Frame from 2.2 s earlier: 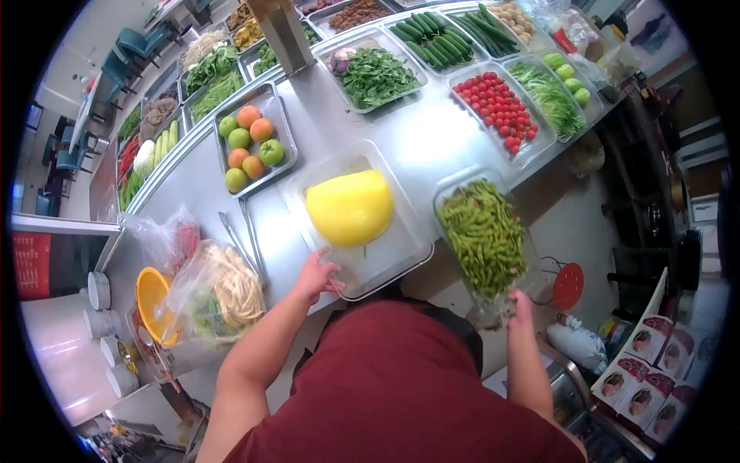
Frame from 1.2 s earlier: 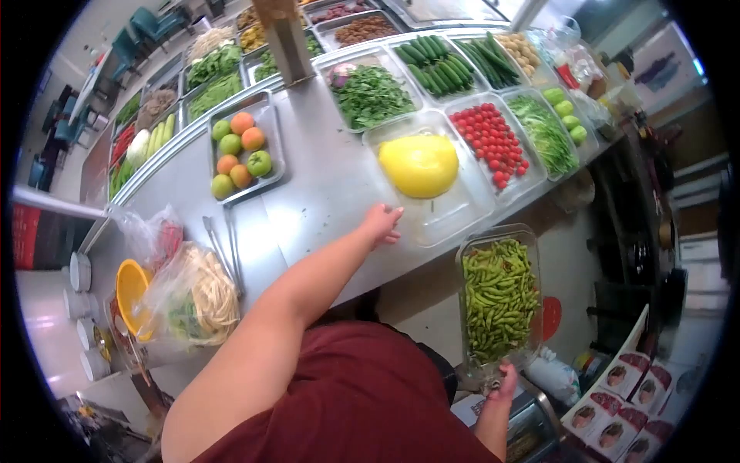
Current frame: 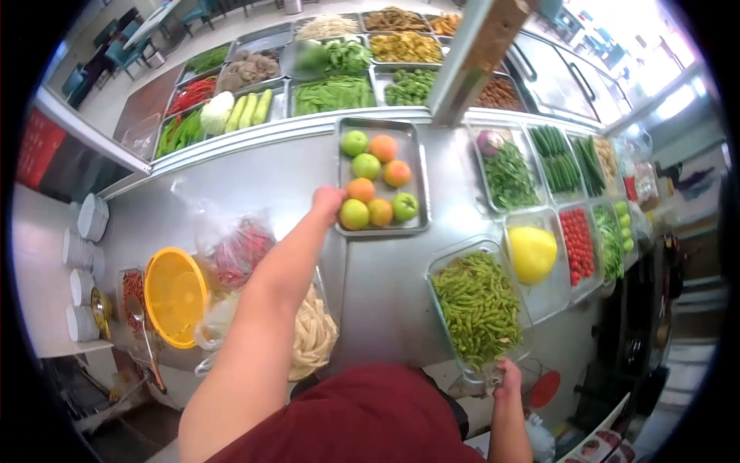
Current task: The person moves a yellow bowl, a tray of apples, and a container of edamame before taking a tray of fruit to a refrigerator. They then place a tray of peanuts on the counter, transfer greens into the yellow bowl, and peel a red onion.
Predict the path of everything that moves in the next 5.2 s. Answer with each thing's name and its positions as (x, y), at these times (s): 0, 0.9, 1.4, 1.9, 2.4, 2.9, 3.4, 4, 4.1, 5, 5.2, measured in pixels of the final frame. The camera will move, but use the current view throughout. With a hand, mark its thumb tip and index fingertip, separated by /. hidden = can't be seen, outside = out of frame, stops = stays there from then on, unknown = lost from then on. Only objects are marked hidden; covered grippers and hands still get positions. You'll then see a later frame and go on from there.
clear container of edamame: (478, 307) (465, 253) (456, 234) stops
gray-brown cleaning cloth: (483, 377) (465, 346) (464, 334) (466, 335) (467, 335) (467, 336) (465, 338) stops
rectangular steel tray: (380, 176) (294, 116) (289, 128) (289, 129) (287, 132) (298, 144) stops
green tomato: (354, 144) (252, 109) (250, 118) (250, 118) (249, 119) (265, 120) (274, 120) (277, 113) (276, 112) (275, 108) (278, 102)
green tomato: (365, 167) (274, 113) (269, 124) (270, 125) (269, 128) (280, 136) (287, 139) (290, 134) stops
bright green tomato with stem: (405, 206) (321, 107) (311, 117) (313, 119) (314, 126) (329, 160) (337, 170) (331, 167) stops
yellow-green tomato: (354, 214) (295, 145) (285, 155) (288, 157) (287, 165) (280, 178) (283, 182) (274, 179) stops
orange tomato: (383, 148) (271, 91) (270, 102) (270, 101) (270, 102) (290, 110) (300, 114) stops
orange tomato with green tinge: (397, 174) (297, 98) (292, 110) (293, 111) (294, 114) (308, 131) stops
small orange tomato: (361, 190) (285, 128) (279, 138) (279, 141) (279, 147) (282, 159) (287, 162) (282, 157) stops
yellow-orange tomato: (379, 212) (311, 128) (303, 136) (305, 138) (304, 146) (304, 167) (310, 173) stops
left hand: (347, 194)/(343, 193) (279, 147)/(279, 145) (272, 153)/(271, 151) (274, 154)/(272, 153) (269, 164)/(263, 163) (261, 173)/(255, 165) (267, 172)/(263, 175) (296, 139)/(284, 119) (294, 144)/(286, 122) stops
right hand: (502, 363)/(499, 359) (484, 316)/(479, 315) (480, 299)/(475, 303) stops

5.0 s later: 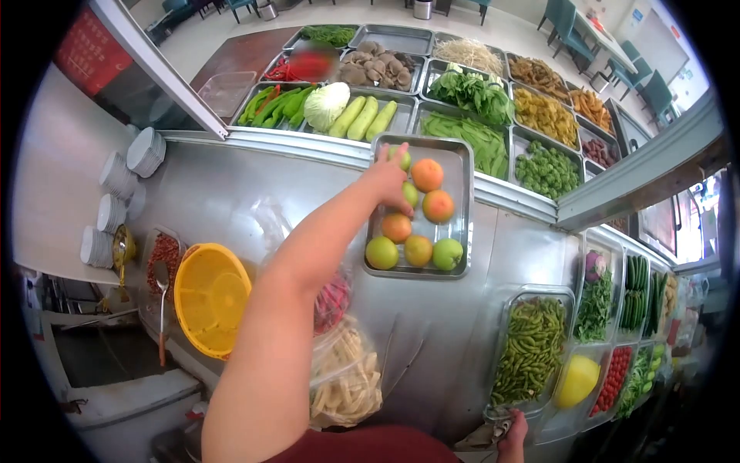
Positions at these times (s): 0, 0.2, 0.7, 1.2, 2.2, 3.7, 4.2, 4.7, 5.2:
green tomato: (407, 194) (411, 188) (408, 165) (405, 154) (393, 98) stops
bright green tomato with stem: (446, 255) (446, 255) (446, 255) (446, 255) (445, 260) (430, 107) stops
yellow-green tomato: (382, 252) (382, 252) (382, 252) (382, 252) (382, 252) (374, 214) (378, 103) (392, 115) (392, 115)
left hand: (413, 207)/(405, 175) (409, 208)/(405, 176) (416, 184)/(400, 155) (405, 159)/(408, 136) (438, 271)/(456, 251) (378, 235)/(368, 198) (384, 111)/(372, 99) (413, 101)/(410, 97) (424, 113)/(427, 101)

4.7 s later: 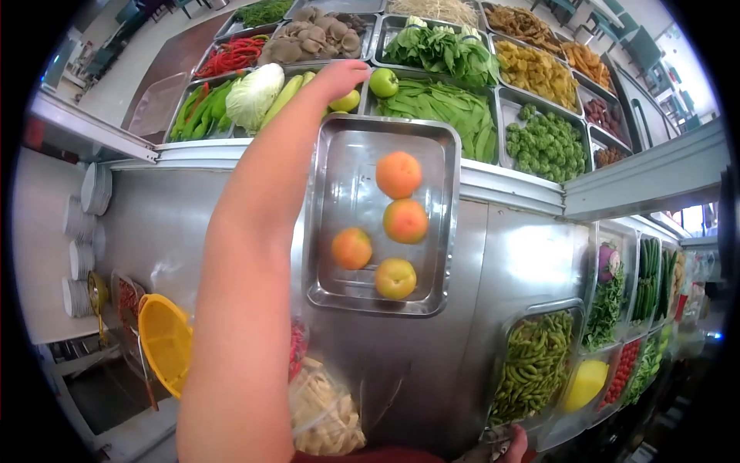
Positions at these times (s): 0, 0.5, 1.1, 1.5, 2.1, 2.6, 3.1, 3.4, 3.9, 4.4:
gray-brown cleaning cloth: (486, 447) (484, 450) (482, 454) (480, 453) (476, 460) outside outside outside outside hidden
rectangular steel tray: (383, 214) (383, 214) (383, 214) (383, 214) (367, 432) outside outside outside hidden hidden
orange tomato: (398, 174) (398, 174) (398, 174) (398, 174) (373, 443) outside outside outside outside outside
orange tomato with green tinge: (405, 221) (405, 221) (405, 221) (405, 221) outside outside outside outside outside outside
small orange tomato: (351, 248) (351, 248) (351, 248) (351, 248) outside outside outside outside outside hidden
yellow-orange tomato: (394, 279) (394, 279) (394, 279) (394, 279) (404, 459) outside outside outside outside hidden
left hand: (367, 75)/(363, 70) (386, 88)/(388, 72) (307, 87)/(290, 89) (319, 242)/(317, 238) outside/(283, 454) outside outside outside unknown
right hand: (517, 427)/(509, 425) (520, 426)/(509, 424) (521, 427)/(515, 425) (518, 427)/(515, 424) (510, 449)/(502, 444) outside outside outside unknown

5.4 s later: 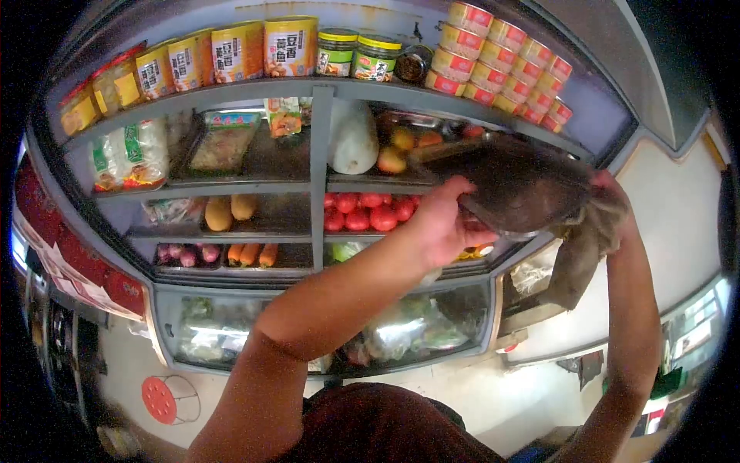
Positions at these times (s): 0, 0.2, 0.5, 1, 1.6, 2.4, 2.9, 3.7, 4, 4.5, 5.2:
gray-brown cleaning cloth: (585, 243) (571, 295) (515, 371) (463, 458) (459, 462) outside outside outside outside hidden hidden
rectangular steel tray: (511, 185) (513, 214) (496, 273) (488, 378) (411, 391) (273, 216) (273, 215) hidden hidden hidden hidden
left hand: (471, 182)/(492, 188) (476, 219)/(488, 222) (467, 304)/(470, 292) (465, 379)/(454, 377) (374, 408)/(371, 406) (230, 205)/(225, 203) (255, 199)/(245, 182) outside/(389, 457) outside/(423, 458) outside unknown
right hand: (591, 177)/(570, 169) (592, 229)/(573, 213) (550, 337)/(533, 328) (504, 436)/(497, 428) (497, 437)/(477, 432) outside/(452, 457) outside outside outside unknown

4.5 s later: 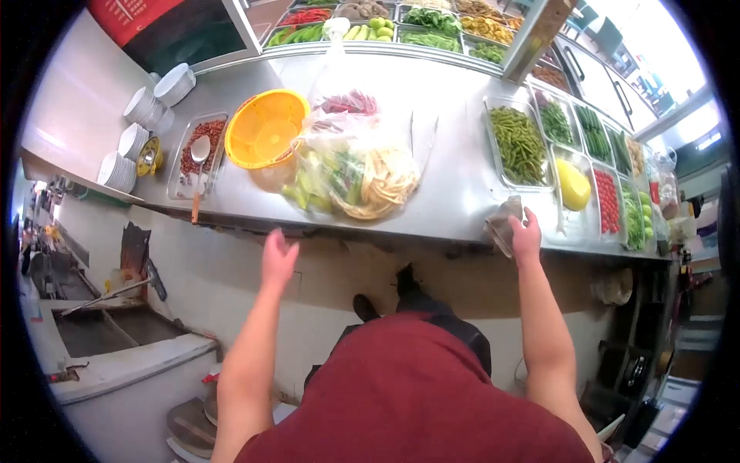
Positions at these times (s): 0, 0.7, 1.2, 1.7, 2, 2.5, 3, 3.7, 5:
gray-brown cleaning cloth: (504, 225) (516, 196) stops
plastic bag of beige tofu strips: (379, 179) (378, 164) (424, 158) (408, 200) (411, 203) (416, 201) (427, 210) (434, 213) (425, 208)
left hand: (296, 249)/(279, 237) (405, 124)/(391, 102) (312, 45)/(322, 47) (490, 154)/(482, 148) (508, 171)/(503, 161) (516, 197)/(524, 188) (493, 186)/(470, 144) (457, 196)/(462, 189) (392, 152)/(394, 156)
right hand: (510, 219)/(518, 209) (417, 138)/(409, 132) (486, 76)/(477, 84) (442, 184)/(439, 160) (477, 207)/(466, 197) (475, 204)/(462, 189) (500, 148)/(473, 160) (486, 158)/(468, 169) (491, 192)/(488, 193)

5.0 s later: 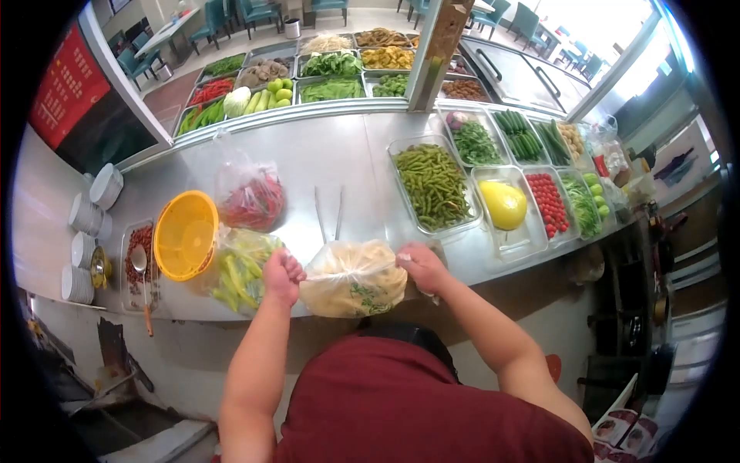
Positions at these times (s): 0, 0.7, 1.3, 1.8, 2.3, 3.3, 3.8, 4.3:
plastic bag of beige tofu strips: (353, 280) (355, 280) (363, 280) (356, 280) (347, 282) outside outside outside
left hand: (290, 255)/(291, 259) (306, 248)/(315, 257) (350, 276)/(344, 260) (342, 273)/(348, 266) (348, 288)/(351, 284) outside outside outside
right hand: (398, 265)/(398, 264) (343, 273)/(338, 258) (351, 274)/(346, 267) (357, 268)/(354, 261) (350, 275)/(353, 275) outside outside outside

